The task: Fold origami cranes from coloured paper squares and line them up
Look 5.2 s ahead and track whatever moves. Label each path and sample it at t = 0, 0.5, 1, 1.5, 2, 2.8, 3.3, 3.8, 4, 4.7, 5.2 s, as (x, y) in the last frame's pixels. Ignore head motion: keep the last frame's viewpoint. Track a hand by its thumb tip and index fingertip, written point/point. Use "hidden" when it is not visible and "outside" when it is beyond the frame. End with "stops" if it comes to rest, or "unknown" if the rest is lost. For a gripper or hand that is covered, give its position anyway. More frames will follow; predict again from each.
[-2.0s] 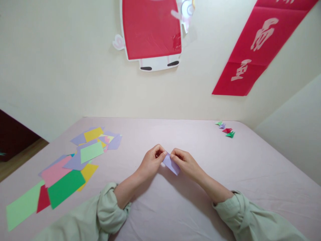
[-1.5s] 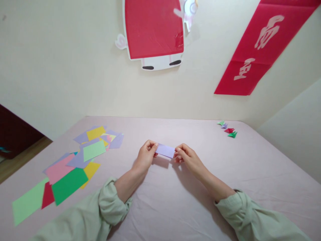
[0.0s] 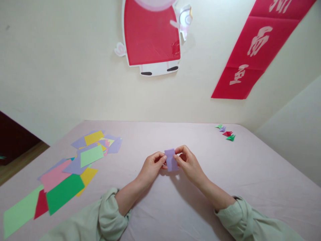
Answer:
left hand: (170, 156)/(168, 162) (169, 156)/(170, 159) (170, 156)/(169, 159) (170, 156)/(169, 160) (170, 156)/(168, 160) (168, 156)/(165, 162) (169, 157)/(166, 164) (170, 159)/(166, 166) (170, 159)/(167, 166) (167, 163)/(169, 167) (168, 165)/(169, 170)
right hand: (174, 155)/(176, 154) (173, 156)/(176, 160) (173, 157)/(177, 160) (173, 157)/(177, 159) (174, 156)/(177, 159) (172, 158)/(173, 158) (173, 156)/(176, 161) (174, 155)/(176, 159) (174, 154)/(177, 158) (172, 162)/(168, 160) (178, 158)/(175, 159)

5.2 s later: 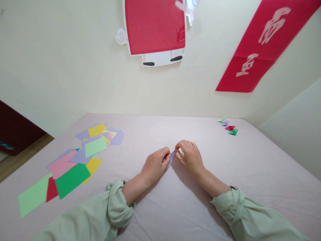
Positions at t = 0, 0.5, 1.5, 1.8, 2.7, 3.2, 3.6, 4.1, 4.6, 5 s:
lavender origami paper: (173, 157) (170, 159) (170, 164) (165, 151) (170, 152) stops
left hand: (169, 157)/(170, 161) (170, 154)/(170, 158) (170, 155)/(169, 158) (165, 149)/(163, 151) (168, 150)/(168, 153) (169, 152)/(173, 151) (168, 152)/(172, 151) (168, 152)/(171, 154) (168, 152)/(167, 154) (167, 152)/(165, 154)
right hand: (179, 150)/(176, 151) (175, 151)/(173, 153) (174, 152)/(173, 156) (178, 148)/(174, 144) (172, 150)/(176, 157) (172, 151)/(176, 157) (172, 151)/(176, 157) (172, 150)/(175, 156) (170, 156)/(173, 158) (173, 150)/(175, 156)

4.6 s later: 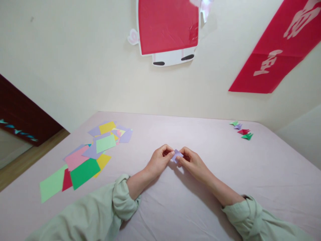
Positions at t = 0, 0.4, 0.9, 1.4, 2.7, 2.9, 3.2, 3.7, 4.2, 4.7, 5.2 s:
left hand: (176, 153)/(175, 155) (175, 153)/(172, 154) (175, 153)/(172, 155) (177, 154)/(175, 156) (175, 157)/(176, 157) (174, 157)/(175, 158) (170, 154)/(171, 155) (177, 157)/(178, 160) (176, 154)/(176, 159) (175, 151)/(174, 154) (172, 150)/(175, 145)
right hand: (178, 157)/(180, 160) (181, 151)/(183, 157) (181, 152)/(186, 160) (178, 155)/(184, 164) (181, 158)/(181, 162) (182, 158)/(181, 162) (183, 157)/(182, 160) (183, 156)/(181, 158) (187, 151)/(187, 153) (181, 154)/(185, 162) (185, 153)/(181, 148)

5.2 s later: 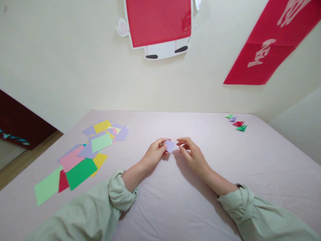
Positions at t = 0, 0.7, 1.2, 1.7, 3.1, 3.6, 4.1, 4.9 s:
lavender origami paper: (170, 146) (173, 146) (175, 147) (175, 146) (175, 147) (174, 147) (175, 147) (178, 144)
left hand: (168, 146)/(170, 141) (170, 146)/(170, 145) (172, 150)/(172, 147) (173, 149)/(172, 151) (173, 149)/(171, 148) (176, 149)/(174, 154) (176, 149)/(174, 155) (171, 147)/(172, 152)
right hand: (181, 148)/(177, 143) (178, 149)/(177, 145) (180, 150)/(177, 147) (178, 146)/(180, 150) (177, 146)/(178, 146) (178, 147)/(179, 150) (178, 146)/(179, 150) (181, 143)/(183, 148)

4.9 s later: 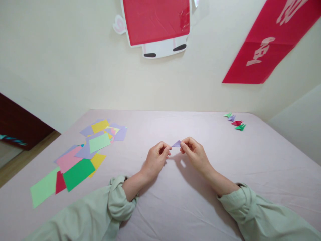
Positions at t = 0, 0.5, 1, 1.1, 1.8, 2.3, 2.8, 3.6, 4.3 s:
lavender origami paper: (177, 144) (174, 148) (175, 147) (175, 147) (173, 146) (172, 148) (171, 150) (169, 149) (172, 148)
left hand: (171, 147)/(171, 152) (174, 150)/(175, 153) (173, 148)/(172, 151) (173, 148)/(172, 151) (173, 147)/(170, 151) (173, 151)/(173, 153) (172, 153)/(173, 155) (171, 154)/(171, 154) (169, 152)/(169, 153)
right hand: (181, 143)/(182, 148) (177, 148)/(177, 152) (175, 150)/(176, 152) (175, 150)/(177, 152) (178, 146)/(176, 153) (176, 150)/(178, 153) (177, 153)/(176, 154) (175, 152)/(175, 155) (178, 150)/(180, 153)

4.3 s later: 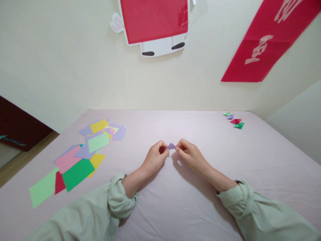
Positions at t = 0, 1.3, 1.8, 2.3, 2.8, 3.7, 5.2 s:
lavender origami paper: (172, 147) (174, 149) (171, 148) (171, 148) (170, 146) (171, 147) (173, 156)
left hand: (168, 151)/(168, 152) (172, 152)/(173, 150) (170, 149)/(168, 152) (170, 146)/(169, 151) (169, 145)/(168, 150) (171, 147)/(169, 152) (170, 156)/(174, 157)
right hand: (177, 148)/(179, 152) (180, 147)/(177, 148) (176, 149)/(173, 144) (175, 151)/(171, 145) (174, 152)/(170, 146) (173, 151)/(170, 146) (179, 156)/(173, 154)

